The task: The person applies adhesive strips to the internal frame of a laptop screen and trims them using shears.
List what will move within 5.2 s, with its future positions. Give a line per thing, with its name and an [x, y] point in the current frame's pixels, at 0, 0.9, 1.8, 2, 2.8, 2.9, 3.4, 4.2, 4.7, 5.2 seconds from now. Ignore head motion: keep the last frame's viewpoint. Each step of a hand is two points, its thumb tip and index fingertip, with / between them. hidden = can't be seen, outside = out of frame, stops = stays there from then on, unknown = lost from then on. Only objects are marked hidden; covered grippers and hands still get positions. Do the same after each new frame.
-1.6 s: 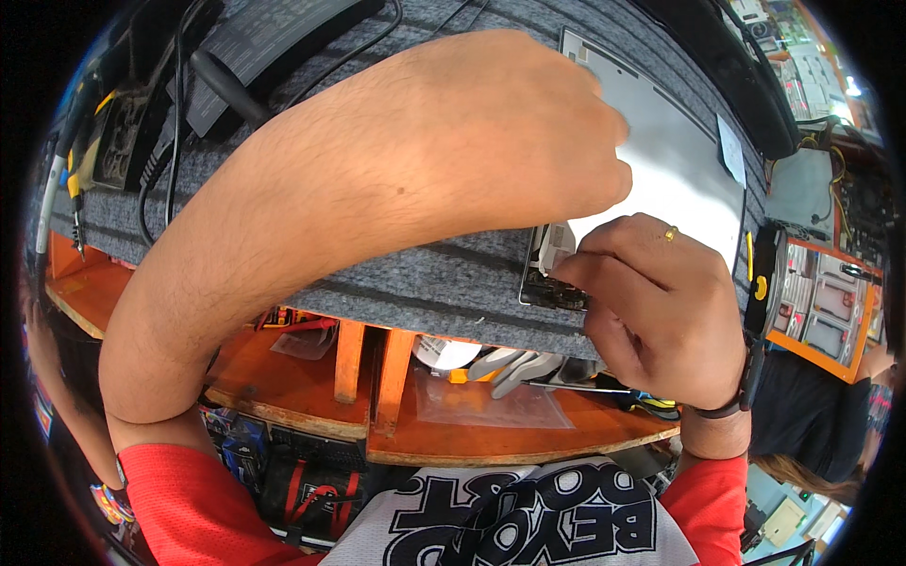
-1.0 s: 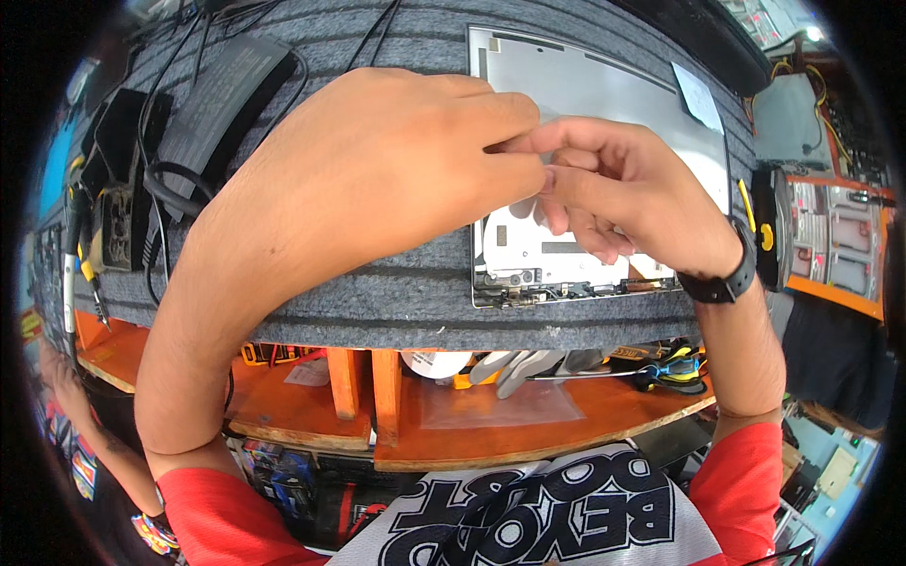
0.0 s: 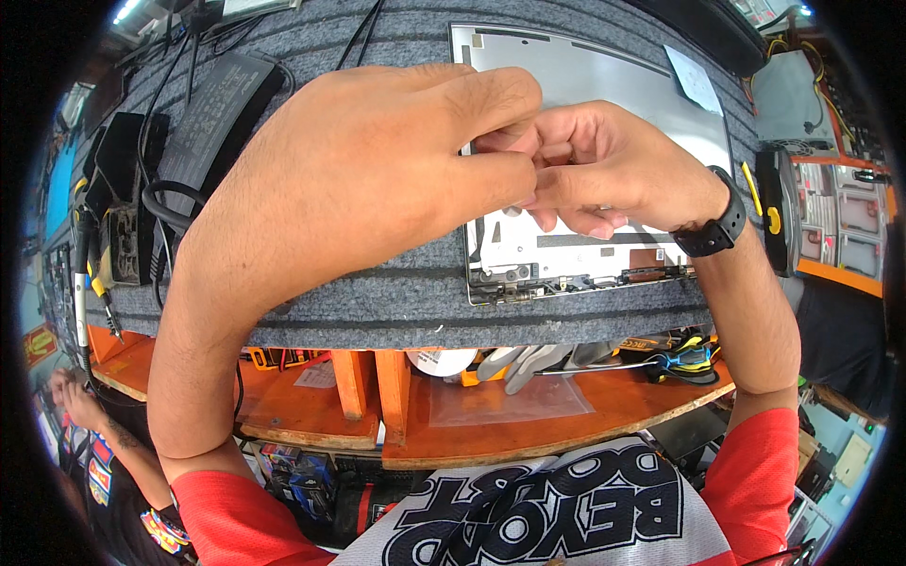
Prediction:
long white adhesive strip: hidden [492, 222] [489, 213] [489, 214] [472, 214] stops
left hand: [456, 184]/[478, 170] [467, 170]/[519, 150] [479, 180]/[462, 162] [476, 178]/[456, 159] [462, 159]/[448, 138] [463, 156]/[449, 134] [465, 147]/[459, 129] [469, 142]/[464, 123] stops
right hand: [528, 197]/[498, 191] [524, 202]/[502, 202] [514, 202]/[495, 198] [511, 198]/[490, 191] [561, 231]/[525, 208] [570, 236]/[519, 206] [565, 217]/[498, 182] [561, 219]/[493, 180] [557, 218]/[494, 180] [555, 215]/[494, 181]

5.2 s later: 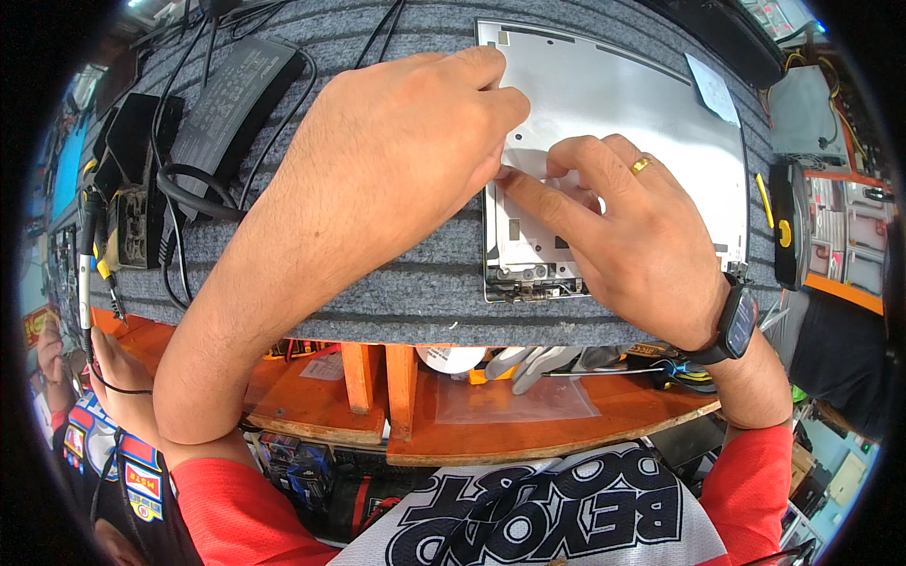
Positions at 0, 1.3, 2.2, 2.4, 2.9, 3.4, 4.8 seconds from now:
long white adhesive strip: [491, 205] [487, 144] stops
left hand: [489, 134]/[483, 117] [460, 74]/[472, 46] [444, 247]/[458, 218] [453, 272]/[460, 239] [424, 312]/[483, 253] [456, 347]/[439, 265] [384, 326]/[371, 266]
right hand: [572, 216]/[514, 179] [562, 204]/[508, 167] [553, 136]/[499, 121] [547, 100]/[496, 88] [650, 340]/[626, 314] [772, 287]/[782, 274] [741, 278]/[744, 261]

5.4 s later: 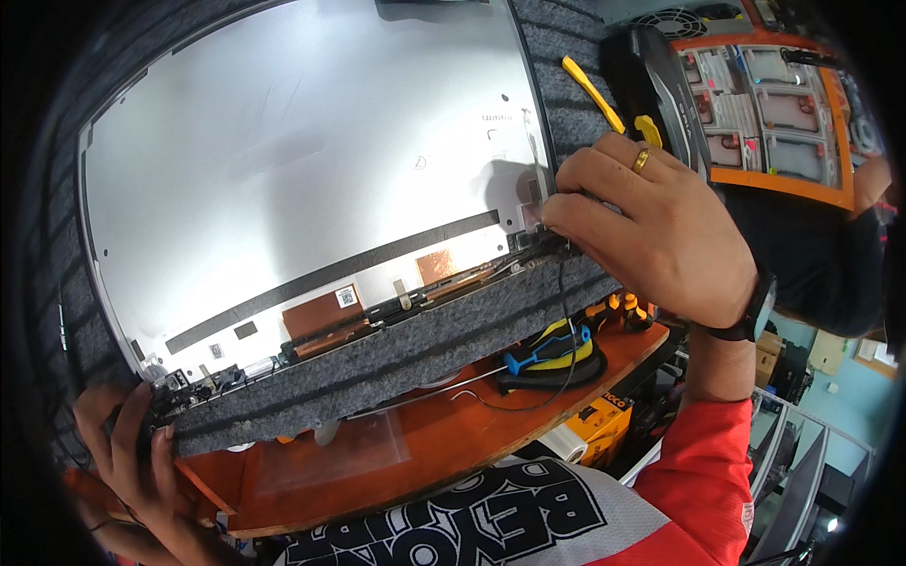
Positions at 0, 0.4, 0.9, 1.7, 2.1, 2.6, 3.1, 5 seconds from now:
yellow and black shears: [623, 307] [623, 307] [623, 307] [623, 307] [672, 306] [554, 414] [614, 360] [632, 270]
left hand: [161, 430]/[131, 387] [159, 423]/[134, 383] [163, 422]/[135, 382] [152, 486]/[119, 448] [452, 537]/[435, 518] [517, 457]/[491, 452] [548, 416]/[534, 404] [496, 280]/[499, 248]
right hand: [579, 230]/[562, 207] [579, 226]/[568, 212] [578, 221]/[579, 207] [663, 279]/[665, 270] [643, 325]/[647, 312] [574, 467]/[559, 424] [576, 462]/[558, 378] [657, 288]/[658, 253]

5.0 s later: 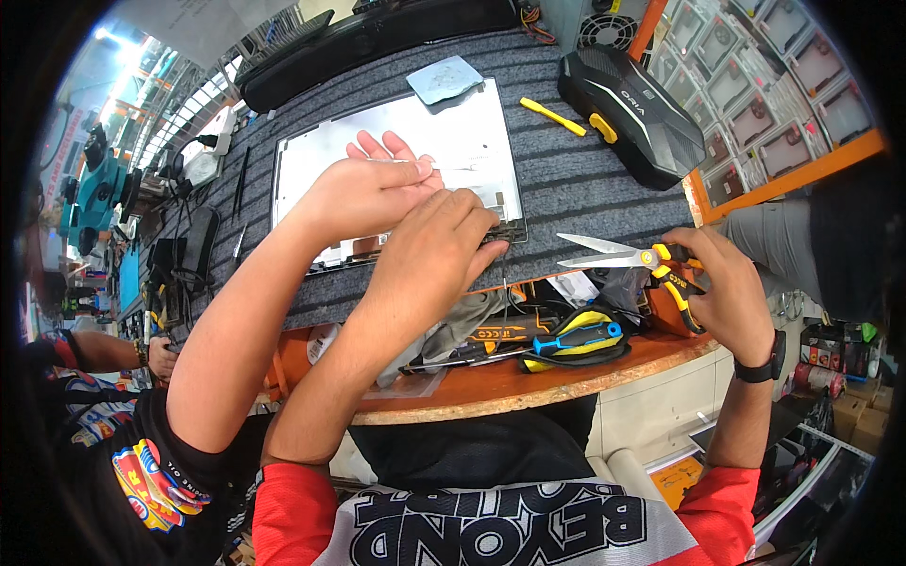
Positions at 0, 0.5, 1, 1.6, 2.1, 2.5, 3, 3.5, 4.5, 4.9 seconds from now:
yellow and black shears: [648, 259] [663, 240] [627, 229] [609, 219] [602, 217] [597, 216] [595, 215] [596, 216] [639, 225] [692, 255]
left hand: [494, 251]/[487, 225] [473, 257]/[475, 233] [504, 220]/[499, 209] [503, 220]/[497, 212] [497, 211]/[489, 204] [502, 209]/[493, 202] [501, 210]/[493, 203] [502, 209]/[493, 202] [493, 211]/[488, 203] [475, 249]/[482, 235]
right hand: [695, 284]/[673, 239] [710, 271]/[686, 220] [690, 258]/[657, 206] [683, 247]/[643, 197] [680, 246]/[639, 196] [679, 243]/[635, 194] [680, 240]/[635, 191] [682, 241]/[635, 192] [703, 262]/[668, 206] [708, 306]/[703, 246]

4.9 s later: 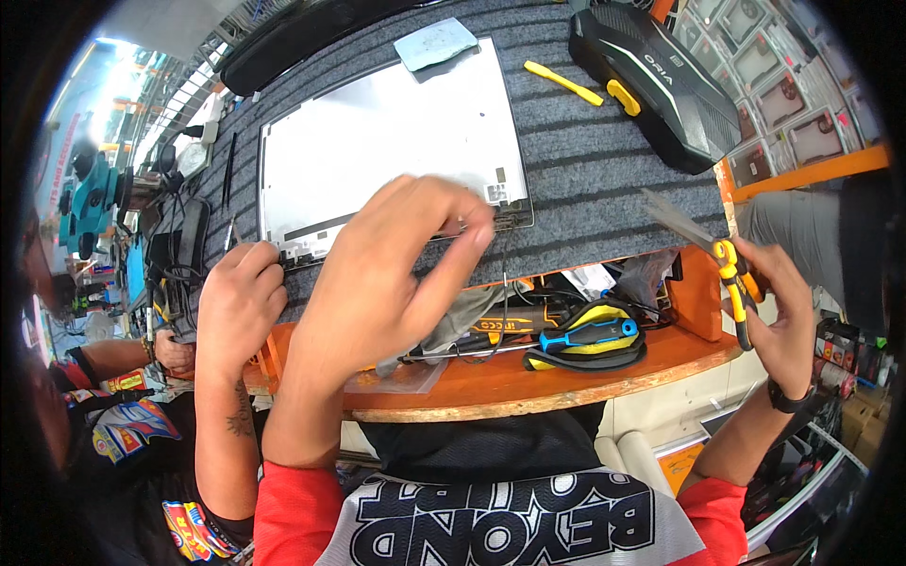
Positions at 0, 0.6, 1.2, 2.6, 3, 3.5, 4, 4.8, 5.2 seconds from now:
yellow and black shears: [721, 250] [729, 297] [671, 206] [730, 243] [718, 249] [749, 256] [738, 248] [505, 83] [578, 52]
left hand: [468, 242]/[475, 227] [458, 409]/[455, 401] [456, 406]/[452, 398] [474, 407]/[476, 388] [583, 362]/[602, 344] [585, 176]/[590, 164] [460, 421]/[460, 409] [313, 324]/[315, 317] [255, 272]/[262, 264]
right hand: [734, 309]/[734, 242] [706, 360]/[732, 290] [713, 273]/[692, 212] [711, 337]/[711, 237] [679, 325]/[711, 236] [708, 340]/[731, 242] [697, 319]/[725, 232] [594, 154]/[519, 54] [610, 125]/[592, 34]

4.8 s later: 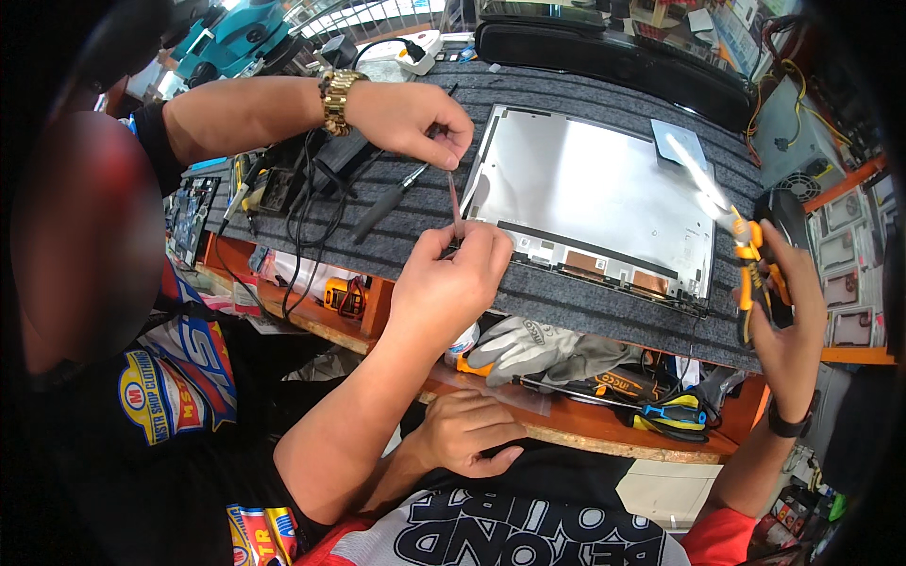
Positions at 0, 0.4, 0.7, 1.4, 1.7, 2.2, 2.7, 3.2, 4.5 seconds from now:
yellow and black shears: [740, 229] [774, 230] [763, 229] [766, 216] [835, 273] [829, 376] [808, 288] [797, 329] [776, 357]
left hand: [475, 311]/[483, 306] [437, 229]/[447, 226] [440, 225]/[448, 225] [457, 229]/[461, 235] [501, 217]/[501, 218] [506, 214]/[501, 223] [489, 460]/[497, 453] [663, 397]/[667, 382] [688, 226]/[683, 216]
right hand: [758, 299]/[765, 226] [764, 282]/[789, 228] [759, 285]/[781, 225] [762, 270]/[784, 215] [809, 317]/[826, 264] [806, 419]/[821, 359] [786, 339]/[795, 289] [770, 368]/[788, 319] [739, 391]/[779, 350]

